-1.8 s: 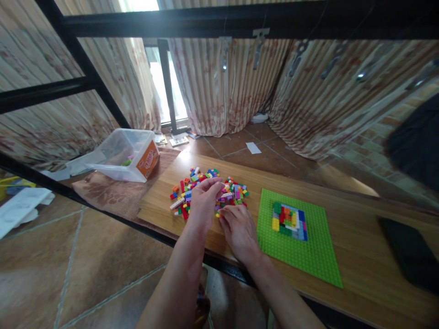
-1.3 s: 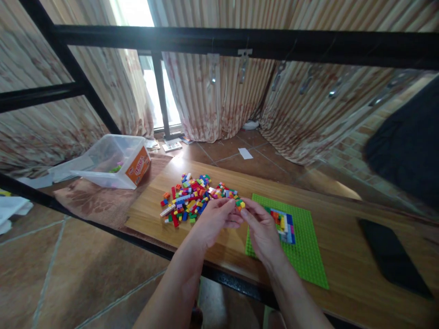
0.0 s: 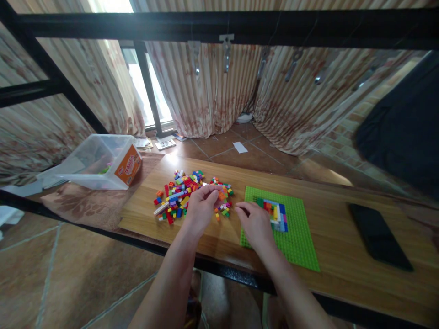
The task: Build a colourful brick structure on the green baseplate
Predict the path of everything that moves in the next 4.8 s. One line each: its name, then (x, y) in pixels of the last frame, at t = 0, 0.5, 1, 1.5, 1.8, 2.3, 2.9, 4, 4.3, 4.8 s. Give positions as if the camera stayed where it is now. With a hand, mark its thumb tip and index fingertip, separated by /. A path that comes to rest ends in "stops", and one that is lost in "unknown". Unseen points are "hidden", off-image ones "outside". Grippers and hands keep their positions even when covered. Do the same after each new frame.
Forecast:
orange brick: (222, 195) (227, 197) (252, 208) (290, 205) (264, 210) (258, 209) (258, 210) (259, 210) stops
left hand: (224, 192)/(225, 191) (228, 197)/(229, 193) (249, 209)/(252, 208) (253, 214)/(257, 212) (254, 215)/(259, 212) (254, 216)/(259, 213) (254, 213)/(254, 216) (260, 213)/(258, 218) (260, 213)/(261, 218) (253, 214)/(256, 209)
right hand: (236, 207)/(233, 207) (236, 209)/(229, 200) (253, 210)/(247, 206) (291, 209)/(287, 205) (268, 213)/(265, 211) (261, 211)/(257, 207) (265, 210)/(261, 207) (269, 218)/(257, 210) (269, 222)/(257, 211) (295, 219)/(281, 205)

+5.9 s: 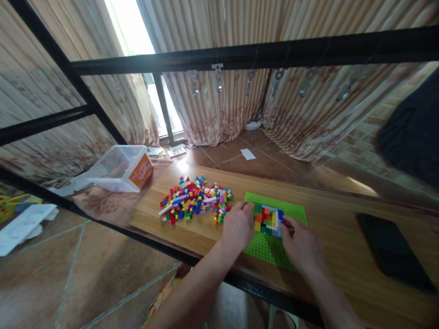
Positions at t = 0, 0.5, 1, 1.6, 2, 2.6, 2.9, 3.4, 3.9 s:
pink and yellow brick piece: hidden hidden hidden hidden hidden hidden (242, 208) (252, 211) (264, 215)
left hand: (248, 215)/(254, 209) (211, 193)/(215, 187) (180, 192)/(183, 186) (185, 188)/(183, 183) (188, 190)/(187, 183) (192, 182)/(193, 178) (237, 207)/(242, 204) (256, 219)/(262, 211) (260, 217)/(264, 210)
right hand: (283, 224)/(281, 218) (282, 222)/(283, 220) (281, 222)/(284, 219) (281, 219)/(283, 218) (281, 220)/(283, 218) (282, 218)/(282, 216) (269, 209)/(261, 210) (261, 204)/(254, 217) (268, 204)/(262, 219)

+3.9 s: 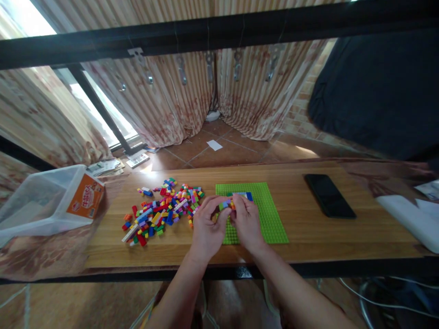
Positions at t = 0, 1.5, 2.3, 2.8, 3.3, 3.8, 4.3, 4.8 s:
light blue brick: (226, 205) (177, 194) (183, 197) (214, 199) (237, 208) (245, 206) (249, 197) (239, 201)
lime green brick: (221, 207) (172, 193) hidden hidden hidden (240, 210) hidden hidden
left hand: (229, 209)/(232, 201) (173, 194)/(173, 195) (183, 200)/(180, 194) (215, 205)/(212, 191) (239, 205)/(237, 210) (242, 204)/(241, 207) (224, 196)/(222, 202) (222, 197)/(220, 202)
right hand: (234, 194)/(233, 210) (212, 200)/(209, 207) (195, 199)/(193, 193) (215, 195)/(215, 197) (236, 204)/(233, 203) (246, 202)/(241, 201) (253, 199)/(248, 194) (241, 203)/(235, 200)

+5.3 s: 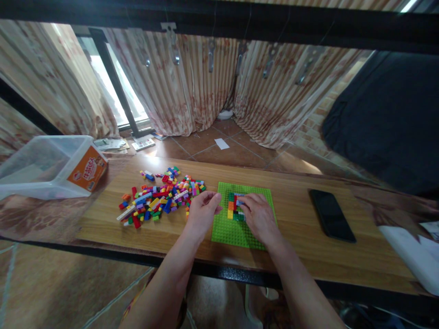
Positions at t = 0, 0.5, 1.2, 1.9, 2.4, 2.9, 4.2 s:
left hand: (226, 194)/(222, 199) (226, 194)/(221, 199) (225, 195)/(222, 199) (228, 199)/(224, 203) (233, 198)/(232, 199) (238, 204)/(236, 204) (224, 210)/(228, 207)
right hand: (241, 204)/(234, 202) (242, 205)/(235, 202) (241, 197)/(245, 192) (240, 199)/(241, 195) (268, 192)/(264, 191) (236, 212)/(232, 204) (233, 220)/(230, 211)

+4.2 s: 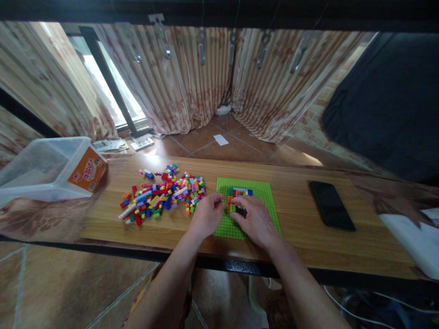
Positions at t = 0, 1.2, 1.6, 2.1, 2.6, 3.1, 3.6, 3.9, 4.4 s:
left hand: (223, 205)/(228, 202) (227, 208)/(231, 202) (226, 208)/(232, 206) (237, 216)/(230, 197) (245, 225)/(231, 200) (248, 227)/(233, 201) (203, 197)/(199, 195) (201, 194)/(197, 193) (201, 191)/(198, 193)
right hand: (232, 214)/(230, 205) (231, 210)/(227, 209) (233, 212)/(229, 208) (263, 191)/(258, 189) (256, 195)/(250, 193) (253, 196)/(248, 195) (248, 196)/(245, 195) (251, 194)/(246, 194) (256, 193)/(251, 192)

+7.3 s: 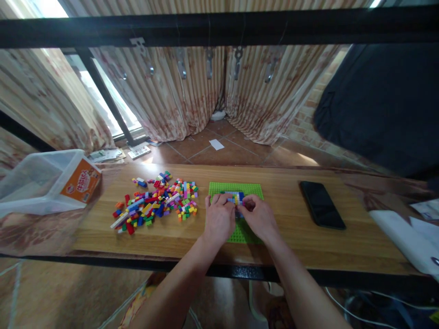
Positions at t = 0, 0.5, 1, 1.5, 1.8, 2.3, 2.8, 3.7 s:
dark blue brick: hidden hidden hidden hidden hidden (157, 216) (165, 204) (232, 208)
left hand: (234, 208)/(236, 211) (194, 188)/(197, 186) (169, 187)/(169, 182) (121, 189)/(122, 188) (121, 189)/(122, 189) (125, 189)/(125, 188) (139, 188)/(140, 188) (226, 220)/(228, 209)
right hand: (240, 205)/(242, 204) (247, 200)/(246, 203) (214, 212)/(209, 214) (196, 219)/(193, 220) (186, 219)/(183, 218) (162, 217)/(153, 211) (166, 208)/(161, 205) (231, 210)/(228, 204)

